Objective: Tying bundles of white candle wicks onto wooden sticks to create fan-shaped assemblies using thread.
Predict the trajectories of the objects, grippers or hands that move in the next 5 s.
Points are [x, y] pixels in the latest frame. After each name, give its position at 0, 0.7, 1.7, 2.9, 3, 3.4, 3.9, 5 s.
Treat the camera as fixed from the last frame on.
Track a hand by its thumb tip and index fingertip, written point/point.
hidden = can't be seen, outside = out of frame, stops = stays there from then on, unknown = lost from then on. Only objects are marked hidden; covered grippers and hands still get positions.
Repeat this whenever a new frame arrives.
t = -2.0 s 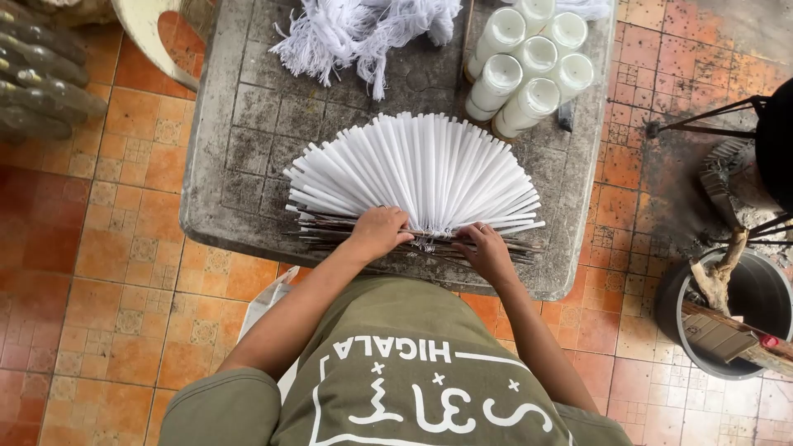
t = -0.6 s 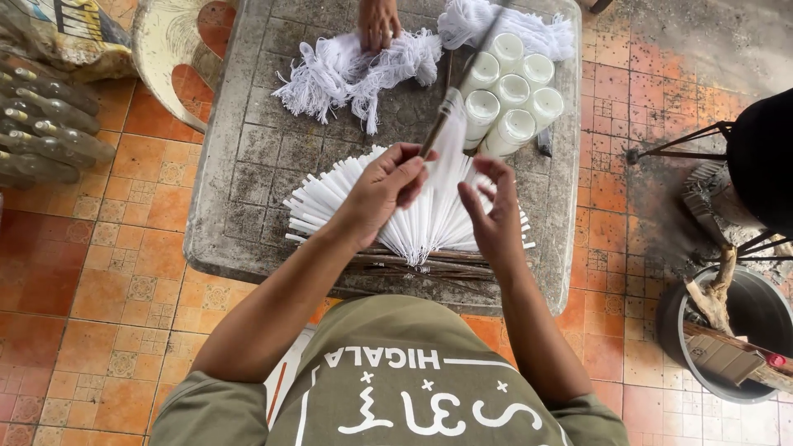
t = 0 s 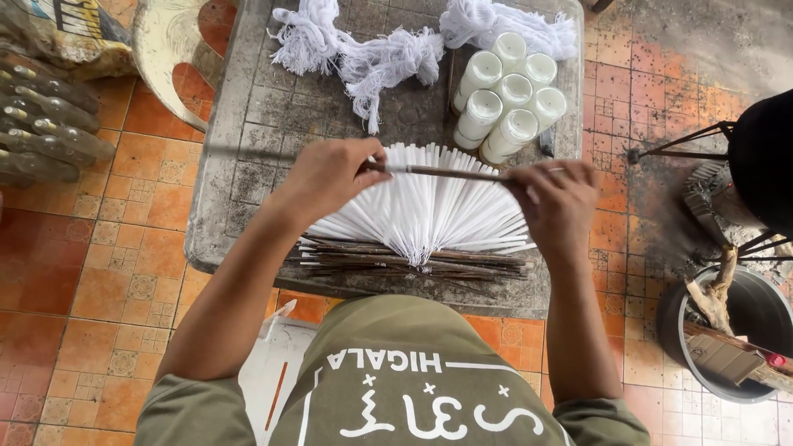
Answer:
wooden stick with a large bunch of white candles: [399, 168] [434, 170] [397, 147] [341, 190] [335, 186] [333, 187] [347, 179] [445, 177]
dark pointed wooden stick: hidden hidden [423, 253] [559, 139] [557, 135] [551, 144] [548, 155] [613, 238]
left hand: [384, 174]/[382, 165] [405, 185]/[408, 170] [367, 167]/[366, 152] [344, 192]/[327, 191] [338, 187]/[317, 186] [340, 187]/[321, 187] [359, 179]/[337, 178] [431, 211]/[430, 206]
right hand: [504, 182]/[512, 171] [411, 225]/[411, 214] [431, 268]/[435, 258] [557, 154]/[565, 147] [558, 153]/[567, 145] [558, 155]/[564, 148] [556, 162]/[557, 154] [591, 255]/[597, 249]

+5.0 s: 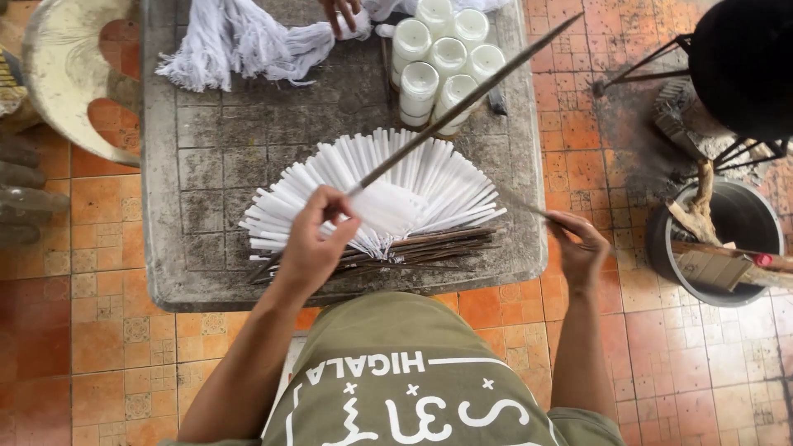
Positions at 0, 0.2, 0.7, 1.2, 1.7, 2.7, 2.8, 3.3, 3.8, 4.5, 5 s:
wooden stick with a large bunch of white candles: [365, 183] [371, 188] [341, 200] [315, 201] [295, 218] [266, 265] [259, 257] [259, 243] [260, 233] [316, 212] [390, 213]
dark pointed wooden stick: [545, 214] [577, 230] [503, 192] [478, 225] stops
dark wooden stick: hidden hidden hidden hidden [347, 263] [249, 230] [273, 220] [326, 189] [293, 240] [282, 255] [291, 260]
left hand: [359, 223]/[357, 217] [361, 225]/[356, 223] [334, 236]/[328, 235] [313, 238]/[308, 237] [290, 256]/[284, 256] [262, 275]/[250, 269] [256, 265]/[246, 263] [252, 252]/[240, 255] [258, 238]/[240, 240] [309, 239]/[301, 232] [370, 257]/[372, 251]
right hand: [547, 219]/[550, 213] [565, 254]/[577, 243] [504, 210]/[515, 197] [398, 252]/[402, 243] [390, 251]/[389, 242] [473, 146]/[482, 132] [481, 141]/[497, 133] [499, 132]/[509, 125] [486, 150]/[488, 141] [454, 177]/[448, 162] [439, 214]/[432, 205]

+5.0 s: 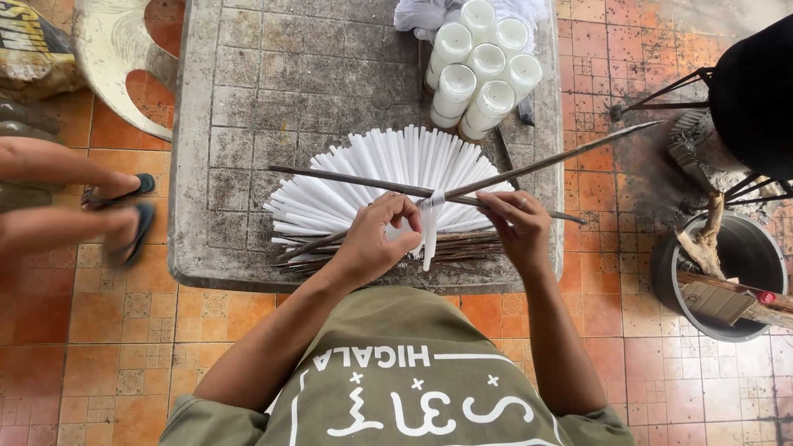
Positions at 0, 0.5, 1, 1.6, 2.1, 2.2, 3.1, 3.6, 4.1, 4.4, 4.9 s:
wooden stick with a large bunch of white candles: [440, 197] [414, 176] [400, 176] [438, 189] [427, 200] [426, 199] [349, 176] [244, 97] [328, 120] [383, 111] [433, 122]
dark wooden stick: [428, 193] [644, 222] [607, 205] [623, 201] [642, 210] [627, 207] [525, 254] stops
wooden stick with a small bunch of white candles: hidden hidden hidden hidden hidden hidden [424, 228] [457, 201] [548, 179] [557, 164] [471, 177]
left hand: [415, 238]/[417, 232] [387, 226]/[388, 219] [387, 227]/[384, 219] [429, 239]/[426, 231] [419, 251]/[414, 244] [419, 251]/[414, 244] [327, 233]/[343, 229] [217, 163]/[252, 140] [321, 167]/[338, 150] [397, 178]/[388, 142] [446, 187]/[444, 171]
right hand: [481, 205]/[477, 195] [608, 253]/[617, 245] [552, 224]/[556, 216] [537, 217]/[541, 207] [552, 226]/[557, 215] [542, 221]/[547, 212] [417, 235]/[420, 227] [462, 208]/[464, 205] [548, 208]/[542, 169] [546, 183]/[548, 161] [476, 198]/[473, 180]

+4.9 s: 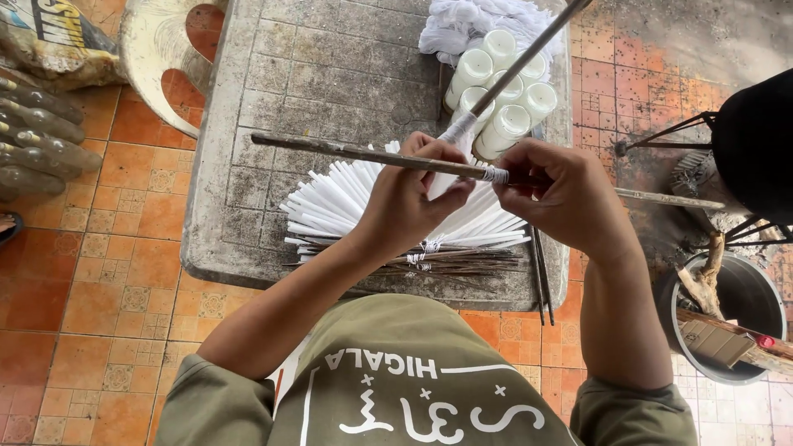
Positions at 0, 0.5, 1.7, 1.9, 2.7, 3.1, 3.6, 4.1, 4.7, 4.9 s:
wooden stick with a large bunch of white candles: [466, 121] [430, 121] [439, 141] [435, 138] [423, 126] [438, 143] [447, 142] [426, 131] [369, 197] [362, 202]
wooden stick with a small bunch of white candles: [496, 176] [473, 190] [488, 168] [488, 167] [484, 194] [496, 181] [500, 171] [478, 177] [550, 180] [569, 170]
left hand: [472, 183]/[473, 167] [442, 197]/[436, 186] [441, 196]/[443, 179] [435, 196]/[438, 179] [421, 195]/[422, 184] [444, 199]/[440, 188] [438, 189]/[446, 171] [433, 184]/[433, 176] [358, 199]/[359, 198] [352, 204]/[352, 198]
right hand: [498, 196]/[497, 179] [496, 207]/[484, 195] [474, 185]/[477, 177] [474, 184]/[475, 179] [484, 208]/[488, 206] [487, 168]/[497, 162] [492, 165]/[483, 158] [476, 165]/[490, 156] [555, 157]/[563, 179] [572, 145]/[581, 174]

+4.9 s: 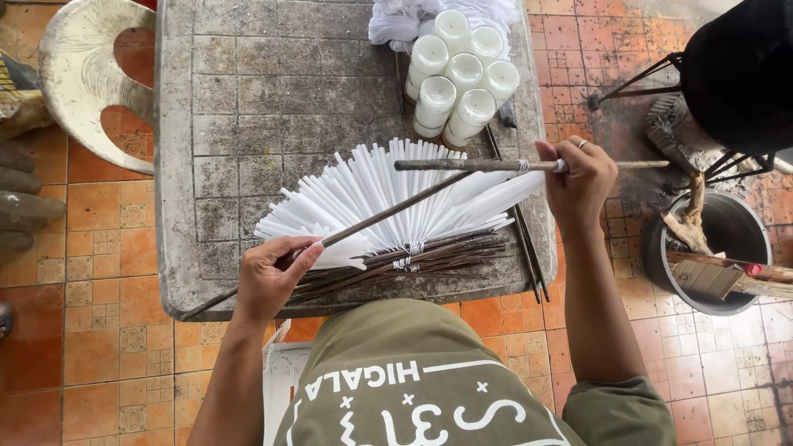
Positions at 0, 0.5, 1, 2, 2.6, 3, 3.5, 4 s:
wooden stick with a large bunch of white candles: [330, 240] [326, 242] [388, 211] [252, 152] [297, 153] [322, 166] [313, 95] [374, 91]
wooden stick with a small bunch of white candles: [539, 166] [522, 165] [438, 203] [480, 245] [434, 221] [415, 214] [397, 171] [410, 135]
left hand: [319, 245]/[318, 238] [318, 246]/[317, 241] [368, 254]/[366, 247] [265, 155]/[262, 150] [302, 163]/[296, 152] [329, 169]/[319, 156] [309, 88]/[309, 76] [293, 91]/[279, 65]
right hand: [538, 141]/[552, 168] [521, 140]/[540, 168] [438, 199]/[421, 176] [478, 254]/[459, 262] [438, 218]/[396, 195] [410, 213]/[411, 220] [378, 159]/[371, 146] [389, 127]/[387, 115]

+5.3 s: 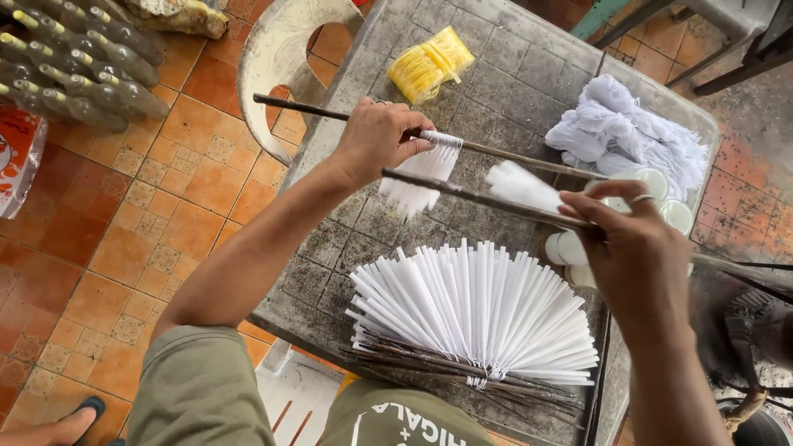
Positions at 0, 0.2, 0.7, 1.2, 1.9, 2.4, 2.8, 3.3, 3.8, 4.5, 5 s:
wooden stick with a large bunch of white candles: [440, 139] [428, 159] [409, 224] stops
wooden stick with a small bunch of white candles: [589, 229] [640, 238] [593, 340] outside outside outside outside outside [637, 294] [630, 297] [636, 302]
left hand: [432, 147]/[434, 132] [421, 169]/[425, 153] [395, 227]/[399, 222] outside/[553, 433] outside outside outside outside [627, 292]/[634, 289] [607, 298]/[617, 296] [510, 358]/[503, 352]
right hand: [569, 216]/[567, 197] [624, 228]/[627, 204] [567, 335]/[571, 324] outside/[575, 435] outside outside outside outside [648, 306]/[652, 302] [642, 291]/[667, 266] [630, 315]/[632, 309]

